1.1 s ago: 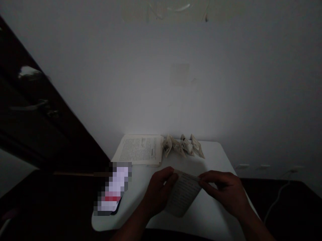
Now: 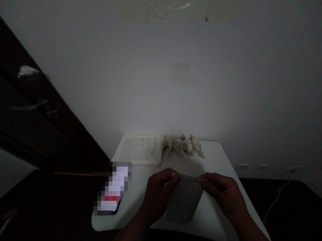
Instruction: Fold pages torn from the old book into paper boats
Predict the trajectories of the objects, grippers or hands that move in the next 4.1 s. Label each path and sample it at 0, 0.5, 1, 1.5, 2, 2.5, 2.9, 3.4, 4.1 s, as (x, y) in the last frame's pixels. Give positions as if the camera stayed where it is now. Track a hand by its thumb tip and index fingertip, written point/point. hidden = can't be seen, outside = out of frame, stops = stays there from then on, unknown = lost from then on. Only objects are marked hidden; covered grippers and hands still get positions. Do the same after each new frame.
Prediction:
left hand: (179, 177)/(182, 185) (179, 176)/(180, 187) (178, 176)/(178, 188) (176, 175)/(178, 186) (176, 177)/(179, 183) (176, 178)/(181, 183) (177, 179)/(182, 183) (177, 180)/(183, 185) (176, 178)/(177, 191)

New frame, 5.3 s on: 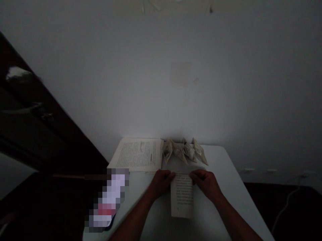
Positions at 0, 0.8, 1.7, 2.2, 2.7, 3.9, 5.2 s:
folded book page: (182, 195) (183, 194) (186, 196) (183, 188) (179, 182) (178, 194) (184, 164)
left hand: (176, 174)/(171, 184) (180, 174)/(180, 175) (180, 170)/(180, 175) (171, 162)/(172, 167) (169, 160)/(169, 163) (182, 172)/(181, 179) (174, 165)/(183, 176)
right hand: (190, 174)/(189, 177) (189, 175)/(189, 180) (190, 185)/(194, 190) (197, 178)/(199, 184) (192, 179)/(194, 184) (183, 187)/(189, 191) (191, 167)/(191, 167)

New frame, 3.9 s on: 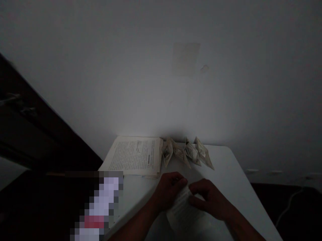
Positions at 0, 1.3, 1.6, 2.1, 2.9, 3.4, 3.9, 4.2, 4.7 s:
folded book page: (182, 209) (189, 170) (187, 172) (184, 168) (179, 172) (179, 179) (184, 181) (182, 192) (183, 194)
left hand: (186, 180)/(185, 188) (177, 171)/(188, 185) (180, 174)/(182, 186) (176, 172)/(181, 181) (176, 172)/(175, 180) (178, 183)/(176, 192) (167, 189)/(163, 191) (166, 213)/(175, 202) (175, 222)/(179, 215)
right hand: (188, 199)/(196, 204) (198, 174)/(197, 173) (196, 175)/(194, 173) (195, 179)/(196, 166) (186, 194)/(187, 168) (191, 200)/(181, 175) (197, 177)/(197, 187) (190, 186)/(191, 196) (199, 188)/(200, 177)

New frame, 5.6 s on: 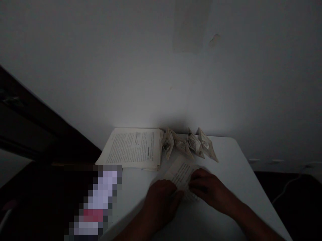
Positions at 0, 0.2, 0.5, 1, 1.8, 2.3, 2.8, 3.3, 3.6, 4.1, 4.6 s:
folded book page: (181, 179) (181, 177) (182, 177) (183, 179) (188, 183) (196, 191) (192, 186) stops
left hand: (178, 193)/(174, 198) (177, 189)/(171, 196) (176, 188)/(172, 194) (173, 183)/(172, 189) (178, 177)/(177, 179) (189, 179)/(186, 181) (184, 178)/(181, 180) stops
right hand: (192, 190)/(191, 193) (193, 189)/(191, 192) (195, 197)/(191, 191) (196, 200)/(191, 191) (195, 205)/(190, 185) (201, 190)/(199, 191) (199, 189)/(194, 184) (198, 192)/(190, 180) (200, 192)/(189, 177) (200, 202)/(190, 182) (201, 209)/(190, 183)

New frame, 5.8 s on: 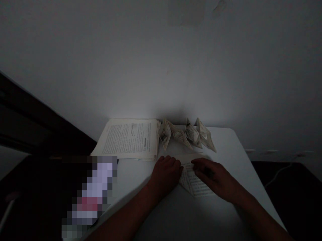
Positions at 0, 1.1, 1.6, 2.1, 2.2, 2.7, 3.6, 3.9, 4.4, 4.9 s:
left hand: (180, 167)/(178, 170) (165, 183)/(171, 189) (167, 189)/(173, 191) (168, 187)/(174, 189) (168, 186)/(174, 190) (176, 182)/(178, 179) (182, 171)/(180, 171) stops
right hand: (197, 172)/(191, 164) (198, 171)/(193, 165) (198, 171)/(194, 166) (198, 171)/(194, 166) (198, 172)/(194, 167) (199, 196)/(189, 171) (203, 195)/(191, 168) (202, 195)/(191, 168) (200, 194)/(190, 168) (199, 194)/(188, 169)

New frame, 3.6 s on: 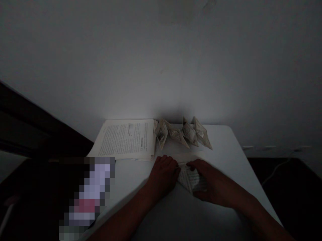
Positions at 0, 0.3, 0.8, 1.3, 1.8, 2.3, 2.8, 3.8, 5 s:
folded book page: (188, 175) (188, 175) (187, 174) (187, 174) (187, 173) (187, 173) (186, 173) (186, 171) (183, 171)
left hand: (178, 170)/(177, 170) (178, 168)/(177, 170) (179, 168)/(177, 169) (178, 168)/(177, 168) (179, 163)/(177, 164) (178, 163)/(177, 164) (178, 163)/(177, 164) (187, 180)/(185, 175) (164, 162)/(163, 163)
right hand: (199, 193)/(188, 167) (199, 193)/(188, 167) (196, 192)/(187, 167) (196, 192)/(185, 167) (196, 191)/(185, 166) (194, 190)/(185, 166) (192, 189)/(184, 167) stops

